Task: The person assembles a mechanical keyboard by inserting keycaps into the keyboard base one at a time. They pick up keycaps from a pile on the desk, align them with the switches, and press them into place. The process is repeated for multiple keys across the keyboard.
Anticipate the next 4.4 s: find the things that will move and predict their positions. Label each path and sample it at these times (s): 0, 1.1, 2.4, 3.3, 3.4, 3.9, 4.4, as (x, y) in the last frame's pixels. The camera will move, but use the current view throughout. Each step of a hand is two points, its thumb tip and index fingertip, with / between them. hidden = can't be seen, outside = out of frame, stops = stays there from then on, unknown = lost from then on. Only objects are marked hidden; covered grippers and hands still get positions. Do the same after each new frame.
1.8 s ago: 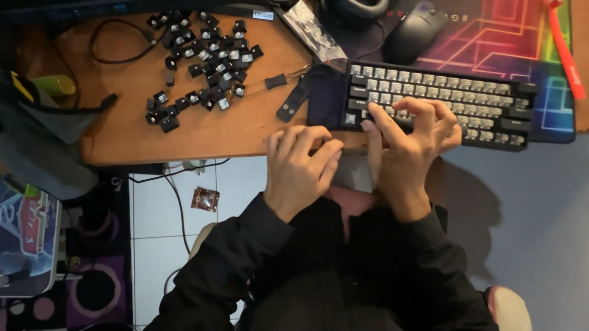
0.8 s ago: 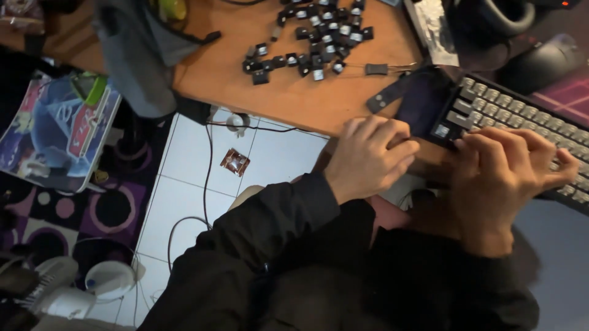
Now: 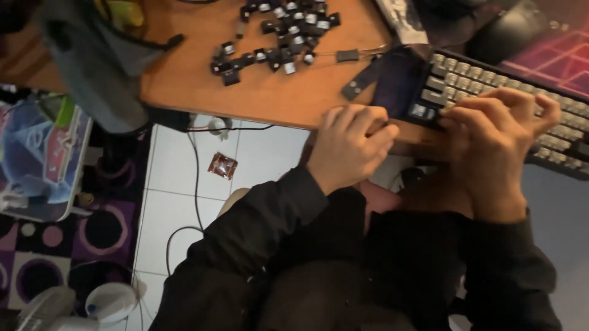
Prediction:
left hand: (387, 138)/(392, 132) (389, 137)/(393, 130) (386, 134)/(392, 130) (393, 136)/(399, 130) (365, 113)/(363, 110) (281, 57)/(260, 37) (264, 54)/(264, 50)
right hand: (450, 106)/(448, 120) (443, 104)/(445, 121) (443, 102)/(444, 118) (427, 133)/(445, 121) (420, 136)/(445, 125) (314, 36)/(313, 34) (288, 64)/(294, 42)

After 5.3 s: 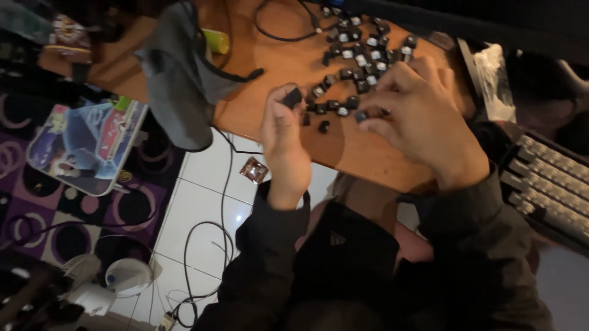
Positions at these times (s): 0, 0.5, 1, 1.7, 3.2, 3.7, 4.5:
black keycap: (292, 97) (303, 113) (356, 160) (518, 201) (507, 201) hidden hidden
left hand: (277, 109)/(297, 93) (287, 104)/(299, 134) (345, 151)/(325, 179) (472, 208)/(495, 198) (463, 200)/(485, 189) (334, 121)/(306, 92) (337, 125)/(340, 93)
right hand: (361, 123)/(363, 103) (351, 132)/(348, 89) (349, 182)/(345, 141) (512, 199)/(515, 192) (501, 192)/(498, 201) (496, 206)/(505, 210) (422, 151)/(428, 142)

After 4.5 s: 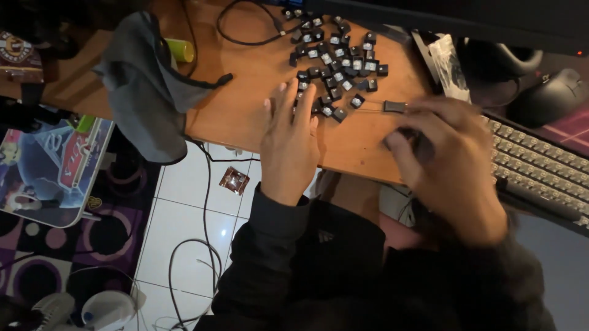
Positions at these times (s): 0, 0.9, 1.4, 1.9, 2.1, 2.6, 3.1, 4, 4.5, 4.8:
black keycap: hidden (294, 44) (280, 76) (282, 83) (297, 59) (291, 80) (286, 80) (536, 133) (507, 127) (506, 127)
left hand: (311, 119)/(310, 87) (298, 120)/(291, 109) (285, 106)/(281, 101) (285, 105)/(279, 101) (266, 102)/(272, 89) (277, 96)/(276, 105) (253, 93)/(266, 114) (297, 95)/(290, 100) (291, 95)/(289, 103) (290, 96)/(289, 105)
right hand: (393, 133)/(397, 125) (296, 65)/(294, 54) (275, 77)/(275, 73) (280, 89)/(276, 74) (299, 60)/(290, 48) (289, 79)/(293, 76) (287, 81)/(287, 73) (526, 132)/(548, 130) (502, 127)/(510, 126) (504, 122)/(506, 127)

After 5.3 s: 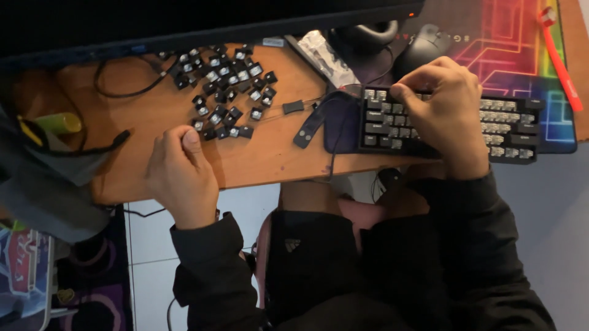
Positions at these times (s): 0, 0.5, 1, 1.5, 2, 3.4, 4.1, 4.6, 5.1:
black keycap: hidden (188, 134) (170, 130) (135, 135) (109, 140) hidden hidden hidden hidden
black keycap: hidden hidden hidden (241, 79) (262, 133) (556, 142) (480, 161) (402, 142) (404, 145)
left hand: (186, 131)/(192, 136) (194, 131)/(189, 124) (183, 129)/(171, 122) (130, 140)/(139, 125) (138, 136)/(144, 129) (172, 146)/(168, 142) (171, 141)/(171, 138) (168, 142)/(175, 140) (170, 136)/(175, 134)
right hand: (394, 87)/(398, 90) (399, 74)/(402, 77) (262, 84)/(256, 81) (240, 75)/(244, 76) (271, 134)/(257, 144) (549, 143)/(561, 132) (480, 165)/(489, 155) (404, 146)/(409, 143) (417, 140)/(407, 150)

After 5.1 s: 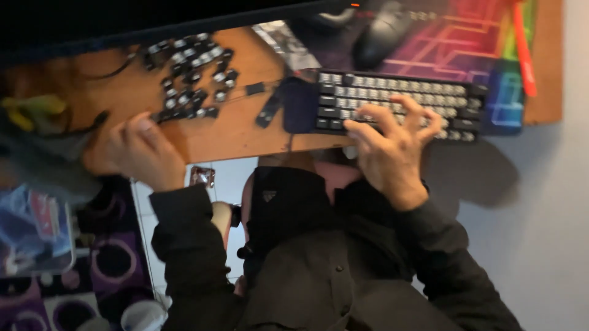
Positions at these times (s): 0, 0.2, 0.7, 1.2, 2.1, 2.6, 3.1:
black keycap: (349, 128) (348, 124) (443, 134) (447, 136) (442, 136) (441, 135) (387, 135)
right hand: (362, 123)/(350, 133) (357, 125)/(348, 132) (458, 133)/(448, 142) (464, 135)/(451, 141) (438, 137)/(446, 130) (447, 138)/(450, 135) (378, 135)/(385, 129)

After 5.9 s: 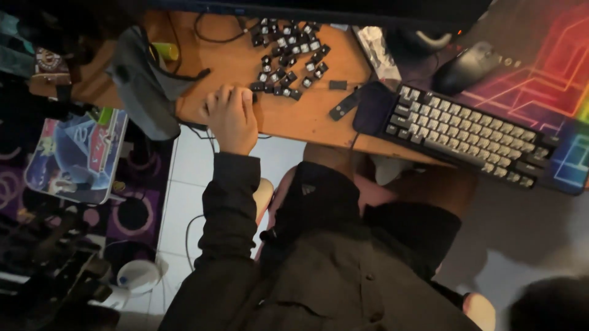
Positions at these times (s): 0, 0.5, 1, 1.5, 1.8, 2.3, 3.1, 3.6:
black keycap: hidden (269, 88) (271, 93) (280, 125) (288, 119) (291, 115) (289, 106) (289, 106)
black keycap: (257, 87) (257, 87) (257, 87) (257, 87) (257, 87) (258, 90) (343, 165) (452, 195)
left hand: (245, 91)/(245, 105) (260, 82)/(267, 90) (265, 94)/(282, 89) (285, 128)/(290, 131) (276, 110)/(285, 112) (266, 92)/(252, 88) (339, 166)/(340, 170) (447, 194)/(442, 201)
right hand: (523, 222)/(521, 221) (397, 160)/(408, 157) (387, 147)/(410, 139) (275, 138)/(279, 120) (288, 124)/(292, 114) (284, 118)/(301, 108) (330, 183)/(337, 164) (469, 198)/(466, 193)

